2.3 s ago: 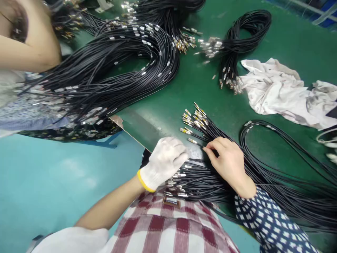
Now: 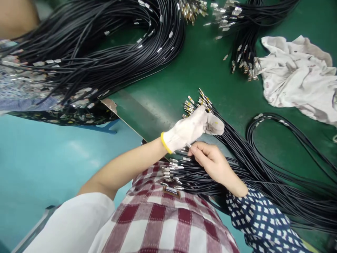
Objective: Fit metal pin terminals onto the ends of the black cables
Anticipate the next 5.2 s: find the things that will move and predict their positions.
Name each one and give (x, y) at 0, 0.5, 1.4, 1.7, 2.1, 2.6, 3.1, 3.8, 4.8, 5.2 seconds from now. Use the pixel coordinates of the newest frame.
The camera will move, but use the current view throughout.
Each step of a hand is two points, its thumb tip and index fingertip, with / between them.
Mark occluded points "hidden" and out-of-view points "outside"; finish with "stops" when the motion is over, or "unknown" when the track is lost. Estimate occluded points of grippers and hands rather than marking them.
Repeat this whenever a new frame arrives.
black cable with metal terminal: (191, 146) (191, 147) (191, 146) (191, 147) (190, 148) (189, 150) (204, 128) hidden hidden hidden
black cable with metal terminal: hidden hidden hidden hidden hidden hidden hidden (201, 143) (194, 151) (193, 154)
left hand: (207, 101)/(219, 128) (204, 104)/(225, 126) (203, 100)/(221, 118) (201, 101)/(222, 123) (203, 102)/(222, 123) (190, 95)/(210, 115) (193, 175)/(187, 170) (180, 132)/(180, 141) (185, 146)/(184, 147) (184, 149)/(180, 157)
right hand: (192, 148)/(189, 158) (190, 148)/(191, 159) (191, 147)/(188, 156) (190, 148)/(190, 159) (190, 147)/(190, 158) (193, 150)/(186, 153) (209, 136)/(209, 133) (205, 146)/(204, 143) (196, 152)/(192, 152) (197, 155)/(194, 159)

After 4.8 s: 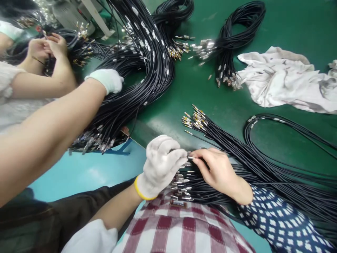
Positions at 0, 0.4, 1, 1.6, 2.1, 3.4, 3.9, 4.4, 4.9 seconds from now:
black cable with metal terminal: (193, 158) (193, 161) (196, 155) (195, 157) (198, 155) (188, 158) (184, 156) stops
left hand: (185, 155)/(184, 156) (185, 158)/(183, 165) (186, 160)/(188, 152) (193, 156)/(195, 155) (187, 151)/(193, 154) (178, 154)/(182, 158) (177, 154)/(182, 159) (180, 137)/(185, 141) (189, 112)/(204, 130)
right hand: (195, 159)/(192, 159) (196, 161)/(193, 165) (198, 154)/(198, 159) (196, 156)/(196, 168) (201, 154)/(202, 168) (187, 157)/(188, 169) (183, 157)/(185, 166) (184, 154)/(187, 164) (183, 156)/(186, 167)

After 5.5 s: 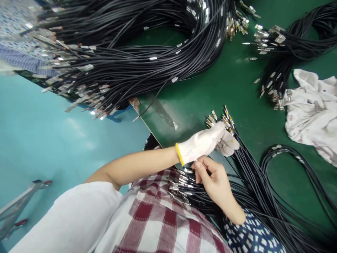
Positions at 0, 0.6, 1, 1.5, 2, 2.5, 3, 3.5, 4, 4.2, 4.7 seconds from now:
black cable with metal terminal: hidden hidden hidden hidden (218, 157) (205, 157) (203, 154) (201, 154) (199, 155) (197, 153) (196, 153)
left hand: (228, 116)/(237, 147) (225, 115)/(236, 147) (226, 117)/(236, 148) (208, 146)/(209, 152) (196, 145)/(199, 152) (196, 146)/(196, 154) (195, 145)/(195, 154) (195, 146)/(193, 155) (202, 138)/(204, 147) (229, 116)/(231, 136) (215, 108)/(233, 136)
right hand: (194, 161)/(193, 172) (194, 161)/(194, 172) (194, 160)/(193, 171) (202, 174)/(198, 165) (226, 161)/(222, 161) (205, 156)/(200, 162) (204, 155)/(199, 159) (201, 155)/(197, 163) (200, 156)/(195, 166) (199, 156)/(193, 164) (195, 153)/(192, 163)

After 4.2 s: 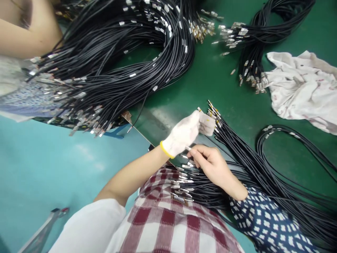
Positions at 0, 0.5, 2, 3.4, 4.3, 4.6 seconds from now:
black cable with metal terminal: (189, 148) (189, 149) (210, 141) hidden hidden hidden
black cable with metal terminal: hidden hidden hidden (205, 149) (197, 145) (196, 145)
left hand: (203, 107)/(212, 125) (195, 104)/(217, 126) (211, 139)/(214, 138) (189, 138)/(191, 143) (194, 140)/(189, 150) (193, 139)/(191, 147)
right hand: (191, 150)/(188, 160) (188, 149)/(188, 160) (207, 141)/(203, 158) (210, 149)/(211, 152) (196, 146)/(196, 155) (195, 146)/(195, 155)

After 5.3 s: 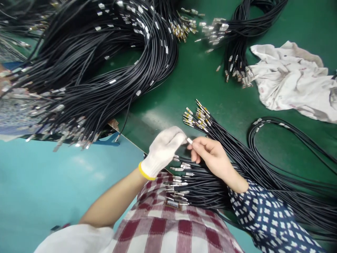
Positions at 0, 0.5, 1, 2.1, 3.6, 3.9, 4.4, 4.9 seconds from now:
black cable with metal terminal: (191, 142) (195, 142) (200, 141) (201, 139) (187, 151) stops
left hand: (181, 134)/(184, 143) (190, 139)/(193, 140) (197, 137)/(198, 138) (200, 134)/(202, 134) (187, 147)/(180, 156) (188, 146)/(181, 156) (191, 145)/(181, 157) (183, 138)/(181, 152)
right hand: (191, 143)/(188, 150) (192, 142)/(191, 151) (197, 142)/(197, 157) (200, 141)/(201, 158) (186, 152)/(189, 161) (186, 150)/(191, 159) (186, 150)/(192, 159) (187, 155)/(183, 158)

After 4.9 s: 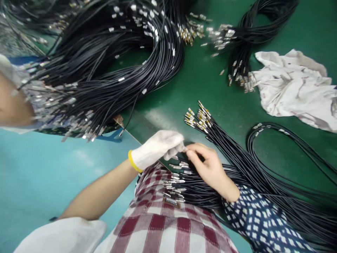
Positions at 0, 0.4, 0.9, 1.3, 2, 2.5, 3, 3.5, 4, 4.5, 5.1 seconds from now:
black cable with metal terminal: (186, 149) (213, 141) hidden hidden hidden hidden hidden hidden hidden hidden hidden
black cable with metal terminal: hidden hidden (202, 159) (190, 153) (189, 153) (189, 154) (191, 154) (191, 153) (191, 153) (212, 142) (214, 138)
left hand: (184, 136)/(181, 149) (189, 169)/(190, 171) (186, 148)/(187, 158) (185, 148)/(186, 158) (184, 149)/(183, 159) (184, 148)/(184, 157) (188, 147)/(185, 157) (189, 148)/(184, 157) (189, 148)/(184, 157) (194, 169)/(195, 169) (194, 176)/(204, 174)
right hand: (187, 153)/(182, 156) (220, 144)/(220, 144) (208, 163)/(209, 164) (192, 154)/(189, 158) (189, 155)/(190, 164) (189, 154)/(189, 164) (190, 154)/(191, 164) (191, 154)/(191, 162) (191, 153)/(191, 161) (218, 145)/(217, 144) (217, 141)/(219, 140)

